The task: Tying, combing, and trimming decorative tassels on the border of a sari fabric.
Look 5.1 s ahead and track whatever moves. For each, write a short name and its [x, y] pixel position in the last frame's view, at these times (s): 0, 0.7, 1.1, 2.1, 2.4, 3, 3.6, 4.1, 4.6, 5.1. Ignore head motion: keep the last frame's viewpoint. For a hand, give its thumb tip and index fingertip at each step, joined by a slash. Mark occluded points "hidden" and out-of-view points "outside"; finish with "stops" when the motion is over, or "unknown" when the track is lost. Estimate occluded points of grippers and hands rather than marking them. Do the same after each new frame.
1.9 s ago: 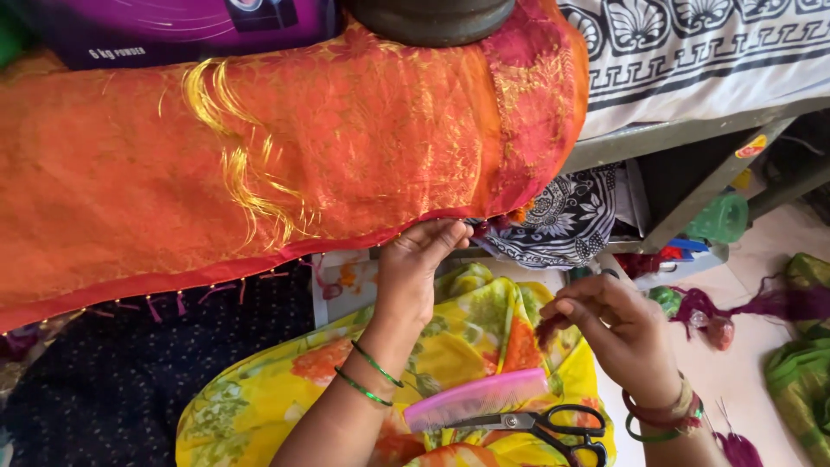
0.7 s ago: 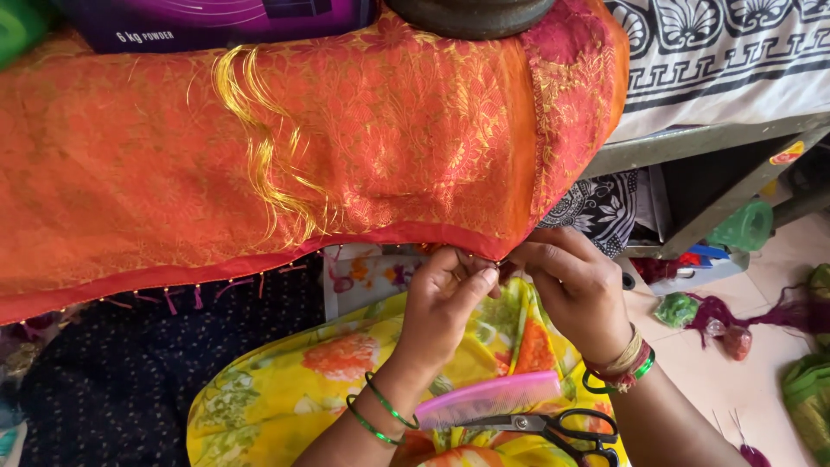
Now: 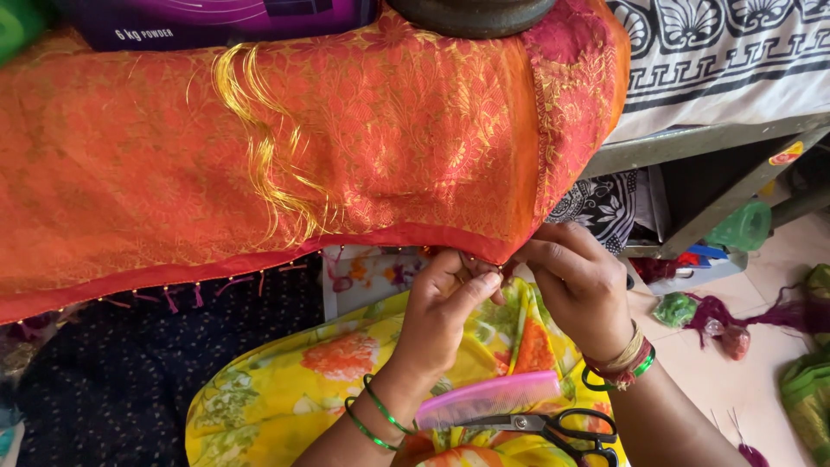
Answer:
maroon thread bundle with needle: [504, 271] [500, 273] [500, 273] hidden hidden [519, 280] [538, 286] [520, 287] [542, 276] [525, 280]
left hand: [492, 278]/[492, 275] [493, 280]/[494, 276] [491, 281]/[493, 275] [489, 280]/[491, 274] [489, 280]/[490, 274] [490, 291]/[489, 281] [527, 261]/[552, 260] [518, 257]/[528, 268] [519, 265]/[523, 269] [510, 276]/[521, 280]
right hand: [534, 259]/[521, 245] [531, 259]/[520, 247] [530, 259]/[519, 247] [529, 260]/[518, 247] [529, 261]/[519, 246] [589, 270]/[573, 266] [582, 260]/[575, 253] [560, 252]/[560, 265] [565, 243]/[575, 241] [571, 256]/[587, 249]

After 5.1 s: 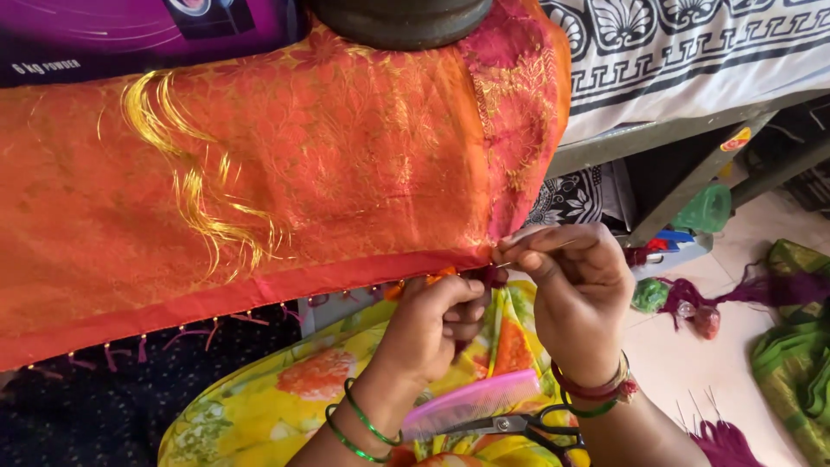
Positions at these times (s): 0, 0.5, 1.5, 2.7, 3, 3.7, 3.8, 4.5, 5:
maroon thread bundle with needle: [485, 282] [486, 283] [497, 294] [566, 323] [583, 330] [525, 335] [512, 346] [460, 309] [456, 331]
left hand: [472, 278]/[483, 281] [490, 293]/[489, 294] [500, 310]/[511, 295] [485, 303]/[482, 258] [475, 273]/[473, 257] [465, 307]/[469, 302] [466, 309]/[467, 306] [455, 306]/[468, 302] [455, 281]/[462, 280]
right hand: [527, 255]/[540, 247] [542, 258]/[551, 252] [552, 317]/[568, 314] unknown

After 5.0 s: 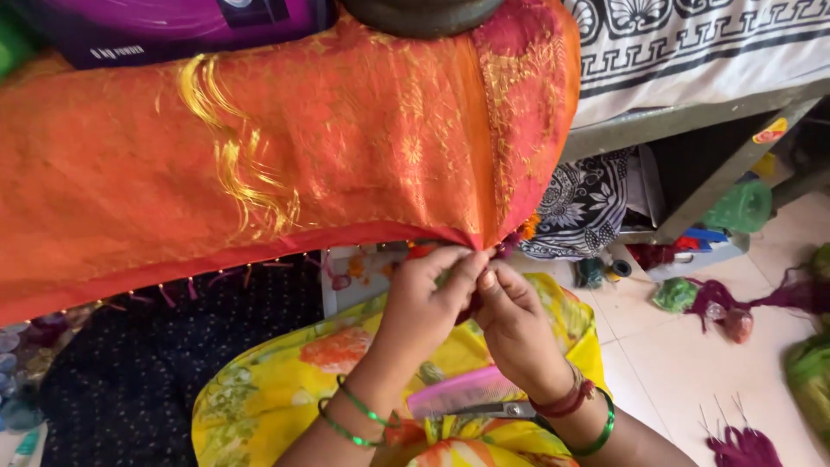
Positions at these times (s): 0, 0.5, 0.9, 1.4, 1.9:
pink plastic comb: [462, 390] [452, 389] [512, 326] [562, 258] [559, 241]
maroon thread bundle with needle: [468, 305] [442, 287] [467, 272] [460, 262] [437, 293]
right hand: [490, 272]/[472, 286] [476, 368]/[465, 356] [516, 343]/[490, 323] [554, 281]/[516, 274] [548, 271]/[516, 257]

